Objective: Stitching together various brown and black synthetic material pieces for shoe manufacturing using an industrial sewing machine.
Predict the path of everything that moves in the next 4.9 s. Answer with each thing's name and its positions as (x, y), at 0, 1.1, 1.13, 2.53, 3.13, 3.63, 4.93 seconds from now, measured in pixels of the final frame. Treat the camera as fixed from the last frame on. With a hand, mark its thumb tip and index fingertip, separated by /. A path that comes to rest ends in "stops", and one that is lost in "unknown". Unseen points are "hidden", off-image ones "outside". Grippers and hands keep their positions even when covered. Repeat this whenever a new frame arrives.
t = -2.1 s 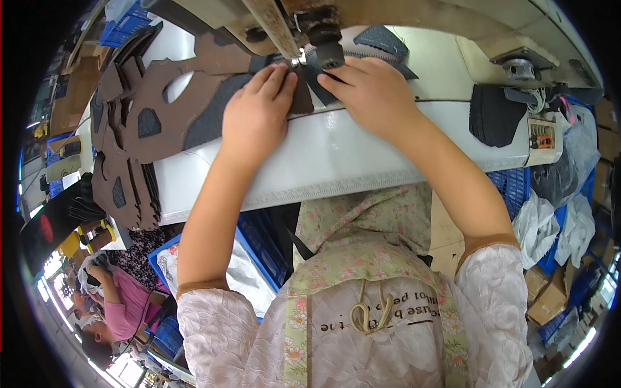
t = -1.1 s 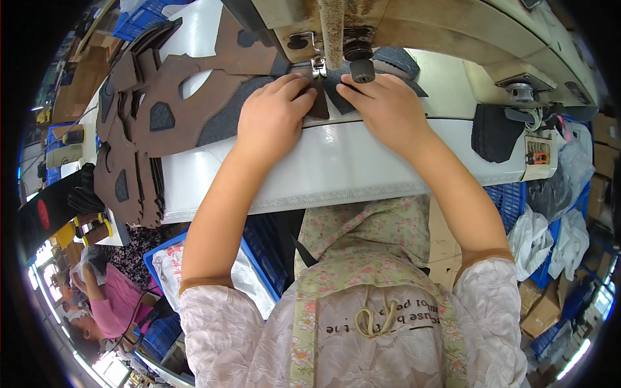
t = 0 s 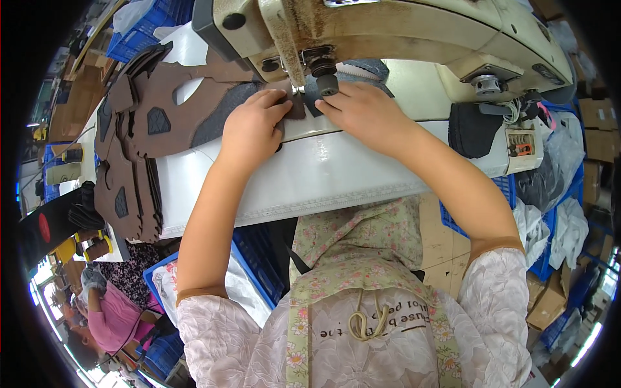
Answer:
brown and black shoe upper: (221, 89) (219, 74) (219, 74) (212, 72) (210, 72) (198, 83) (187, 90)
left hand: (272, 123)/(288, 103) (261, 108)/(282, 93) (261, 108)/(283, 93) (276, 92)/(288, 85) (273, 92)/(285, 82) (262, 98)/(268, 93) (256, 98)/(259, 91)
right hand: (341, 119)/(320, 106) (325, 112)/(327, 106) (325, 112)/(327, 107) (320, 108)/(320, 102) (309, 97)/(316, 90) (308, 99)/(310, 89) (299, 109)/(301, 104)

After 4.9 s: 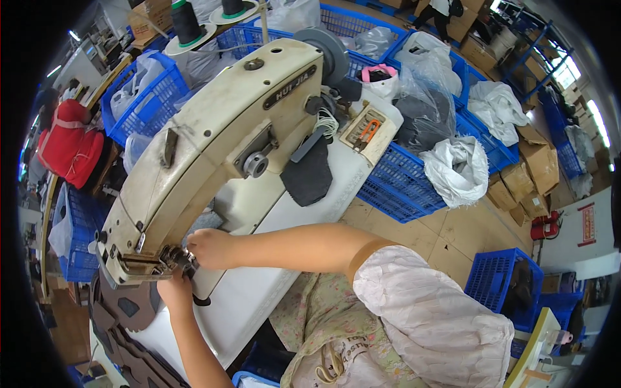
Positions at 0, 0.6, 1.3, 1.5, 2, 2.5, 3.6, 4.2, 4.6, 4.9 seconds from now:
brown and black shoe upper: (139, 296) (139, 290) (141, 286) (141, 284) (141, 284) (142, 292) (143, 290) (144, 282) (142, 278) (138, 267)
orange thread snips: (367, 133) (367, 133) (367, 133) (367, 133) (367, 133) (367, 133) (341, 182) (188, 281) (226, 277) (226, 288)
left hand: (180, 273)/(179, 267) (184, 271)/(184, 256) (184, 265)/(185, 249) (185, 264)/(185, 250) (186, 264)/(186, 251) (181, 273)/(181, 255) (176, 253)/(173, 238) (187, 249)/(176, 238) (178, 248)/(175, 242) (160, 228)/(155, 217)
right hand: (208, 262)/(207, 258) (237, 273)/(228, 271) (358, 40)/(349, 48) (348, 25)/(352, 32) (360, 53)/(353, 58) (358, 53)/(358, 49) (331, 169)/(322, 163) (163, 300)/(153, 245) (206, 301)/(192, 283) (216, 302)/(218, 293)

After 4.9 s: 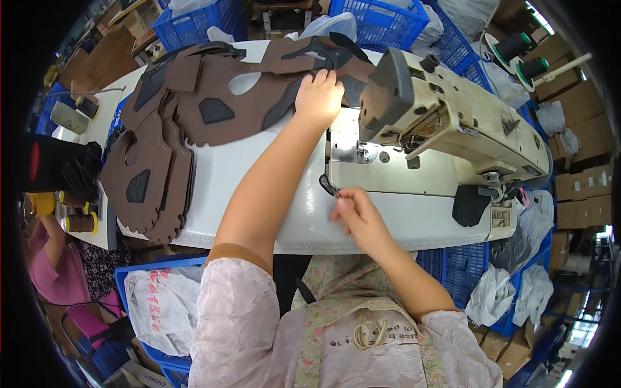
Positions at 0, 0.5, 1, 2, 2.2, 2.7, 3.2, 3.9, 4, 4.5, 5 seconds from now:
brown and black shoe upper: (267, 89) (270, 86) (268, 86) outside (171, 46) (165, 262) (175, 248) (176, 251) stops
orange thread snips: (340, 199) (337, 123) (336, 122) (395, 247) (425, 233) (375, 201) (387, 178) (393, 184) (384, 179) (395, 223) (429, 242)
right hand: (338, 202)/(335, 196) (347, 106)/(336, 104) (350, 109)/(335, 106) (398, 255)/(386, 215) (423, 264)/(423, 208) (400, 259)/(387, 199) (423, 238)/(402, 157) (415, 261)/(417, 174) (400, 251)/(399, 178) (446, 220)/(407, 168) (484, 250)/(446, 181)

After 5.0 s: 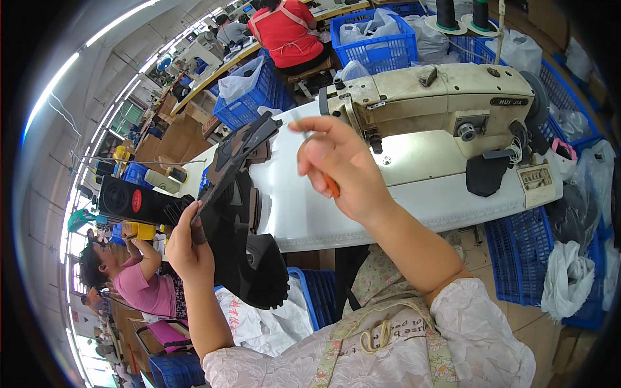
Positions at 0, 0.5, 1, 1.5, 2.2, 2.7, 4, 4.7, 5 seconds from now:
brown and black shoe upper: (230, 206) (231, 207) (230, 207) (234, 199) (260, 188) (233, 191) (273, 205) (280, 201) (282, 199)
orange thread snips: (322, 170) (334, 116) (324, 155) (318, 161) (323, 161) (354, 173) (296, 270) (301, 265) (296, 265)
left hand: (193, 219)/(191, 202) (196, 221)/(194, 204) (195, 223)/(193, 205) (201, 229)/(201, 205) (222, 233)/(229, 206) (195, 188)/(188, 165) (201, 167)/(197, 148) (206, 164)/(202, 143) (208, 164)/(205, 142)
right hand: (303, 148)/(284, 135) (296, 128)/(293, 139) (309, 170)/(304, 164) (307, 179)/(311, 161) (354, 168)/(329, 149) (326, 178)/(310, 140) (301, 281)/(292, 262) (302, 271)/(298, 255) (303, 272)/(297, 258)

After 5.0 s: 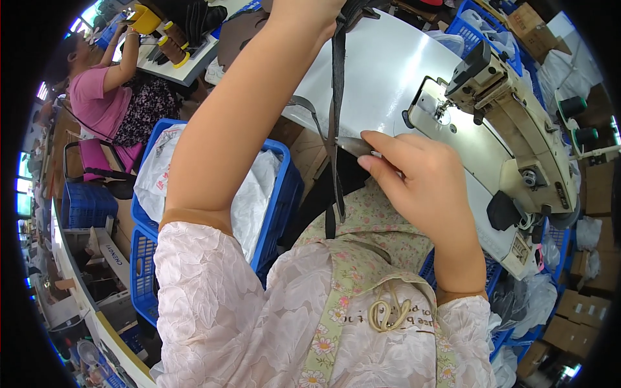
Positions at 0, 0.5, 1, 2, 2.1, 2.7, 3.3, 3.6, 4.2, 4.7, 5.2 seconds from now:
brown and black shoe upper: (338, 73) (342, 75) (136, 210) (164, 282) (164, 282) (164, 282) (164, 282) (164, 282) (164, 282) (164, 282) hidden
orange thread snips: (363, 149) (356, 146) (384, 176) (348, 151) (362, 145) (405, 148) (399, 147) (398, 149) (399, 147) (419, 173) (481, 216)
brown and black shoe upper: hidden hidden (280, 25) (280, 25) (280, 25) (287, 22) outside (274, 50) (305, 82) (328, 107) (307, 96)
right hand: (367, 163)/(371, 142) (383, 177)/(371, 141) (382, 179)/(389, 138) (353, 165)/(353, 141) (357, 159)/(359, 137) (395, 154)/(401, 139) (388, 155)/(395, 140) (384, 157)/(390, 142) (384, 155)/(390, 140) (401, 178)/(407, 156) (506, 240)/(509, 230)

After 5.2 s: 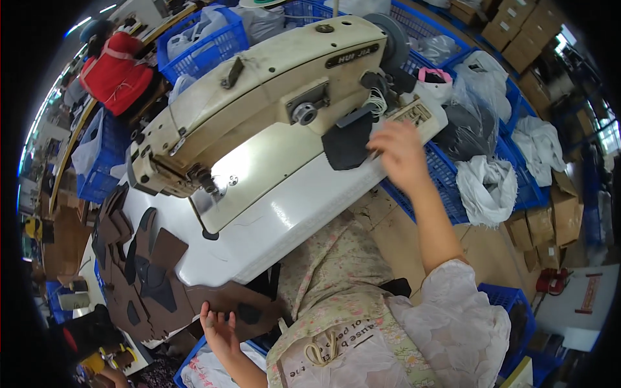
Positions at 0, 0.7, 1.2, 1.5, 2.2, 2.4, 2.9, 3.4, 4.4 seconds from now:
orange thread snips: (331, 201) (412, 124) stops
brown and black shoe upper: (180, 296) (186, 295) (186, 294) (183, 298) (164, 309) (161, 315) (160, 309) (160, 304) (160, 312)
small black fabric piece: (346, 144) (348, 148) (358, 146) (335, 197) (216, 339) (201, 353) (208, 344) (212, 338) (238, 323)
left hand: (209, 315)/(204, 302) (206, 317)/(204, 303) (208, 316)/(206, 302) (210, 320)/(210, 308) (200, 345)/(197, 328) (189, 359)/(187, 344) (195, 351)/(191, 329) (196, 343)/(194, 324) (221, 330)/(217, 311)
right hand: (385, 153)/(375, 146) (357, 148)/(377, 152) (374, 138)/(378, 146) (345, 197)/(347, 198) (246, 231)/(247, 204) (236, 297)/(225, 283) (211, 232)/(212, 206) (225, 215)/(222, 195) (247, 285)/(236, 273)

